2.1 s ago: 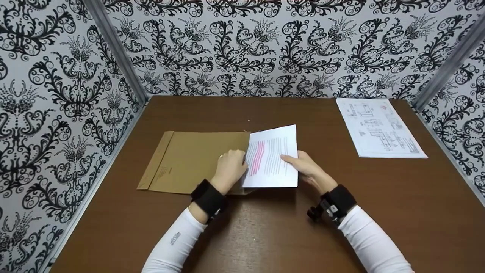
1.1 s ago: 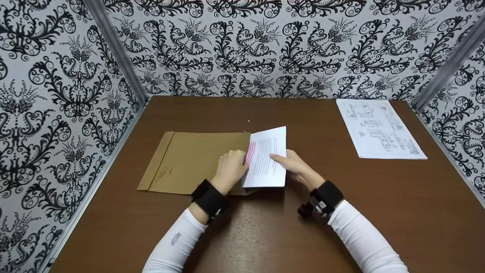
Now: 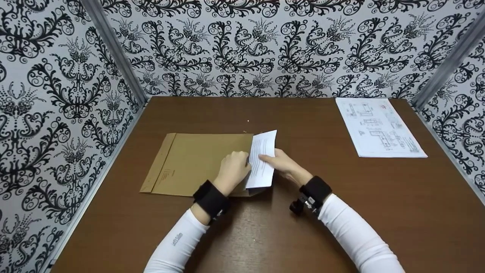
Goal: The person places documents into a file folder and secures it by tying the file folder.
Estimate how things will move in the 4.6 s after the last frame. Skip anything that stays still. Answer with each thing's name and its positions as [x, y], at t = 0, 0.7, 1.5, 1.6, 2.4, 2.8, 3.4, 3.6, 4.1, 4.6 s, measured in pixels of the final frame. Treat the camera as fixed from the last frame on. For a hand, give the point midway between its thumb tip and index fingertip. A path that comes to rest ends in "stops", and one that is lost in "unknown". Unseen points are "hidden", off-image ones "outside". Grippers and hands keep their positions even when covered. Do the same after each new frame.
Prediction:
text document with pink highlighting: [261, 160] [259, 162] [259, 162] [258, 162] [253, 160] [251, 158] [248, 162] hidden hidden hidden
right hand: [260, 158] [257, 159] [263, 160] [261, 161] [250, 160] [247, 159] stops

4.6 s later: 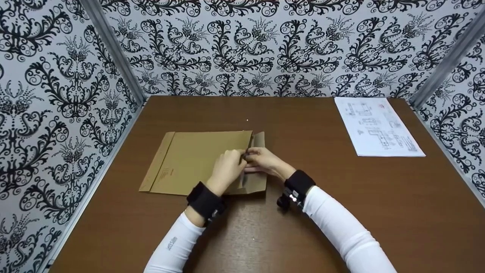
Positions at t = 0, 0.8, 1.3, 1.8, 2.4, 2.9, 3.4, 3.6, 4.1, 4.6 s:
stack of technical drawings: [377, 126] [377, 126] [377, 126] [377, 126] [377, 126] [377, 126] [378, 126] [378, 127] [372, 133] [363, 140]
left hand: [245, 158] [248, 170] [251, 176] [262, 173] [278, 187] [286, 199] stops
right hand: [246, 157] [265, 154] [288, 153] [328, 149] [375, 147] [392, 148] [387, 153] [386, 154] [380, 161] [369, 172]

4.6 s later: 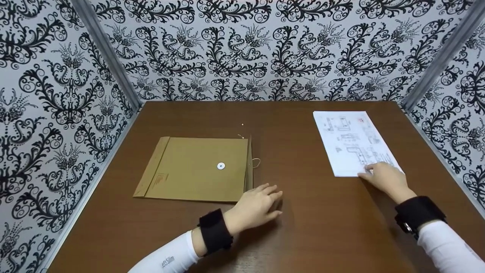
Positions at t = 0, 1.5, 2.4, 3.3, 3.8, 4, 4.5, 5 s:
stack of technical drawings: [355, 143] [324, 162] [312, 171] [309, 172] [307, 174] stops
right hand: [363, 174] [333, 199] [319, 210] [321, 211] [333, 189] [337, 185] [341, 178] [344, 175]

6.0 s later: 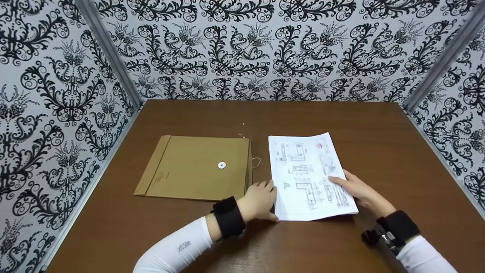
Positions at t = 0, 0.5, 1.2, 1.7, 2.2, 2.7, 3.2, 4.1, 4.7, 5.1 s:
stack of technical drawings: [308, 177] [309, 175] [315, 168] [317, 163] [310, 156] [301, 151] [294, 151] [285, 152] [283, 159] [281, 163]
right hand: [331, 175] [332, 175] [339, 174] [340, 169] [334, 161] [324, 157] [313, 157] [317, 148] [323, 147] [324, 150]

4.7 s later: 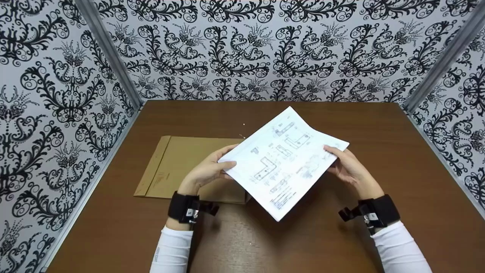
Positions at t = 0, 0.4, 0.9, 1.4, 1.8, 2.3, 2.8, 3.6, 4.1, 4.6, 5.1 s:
stack of technical drawings: [283, 160] [281, 164] [279, 164] [281, 163] [283, 159] [282, 150] [278, 147] [275, 152] [278, 162] [278, 168] [277, 168]
right hand: [324, 147] [325, 150] [324, 150] [328, 148] [331, 146] [334, 143] [330, 142] [329, 145] [325, 150] [317, 160] [309, 165]

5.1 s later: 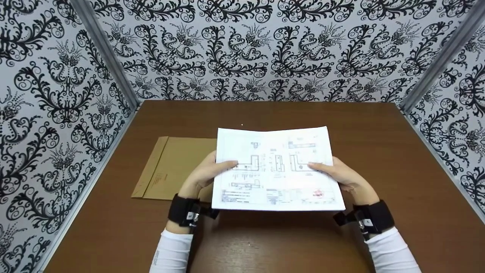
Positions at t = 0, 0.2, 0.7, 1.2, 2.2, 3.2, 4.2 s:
stack of technical drawings: [276, 168] [275, 168] [276, 165] [282, 160] [296, 162] [301, 164] [297, 161]
left hand: [241, 163] [241, 162] [238, 161] [230, 160] [246, 172] [251, 182] [251, 175]
right hand: [308, 166] [307, 166] [307, 163] [310, 157] [325, 157] [329, 157] [324, 153]

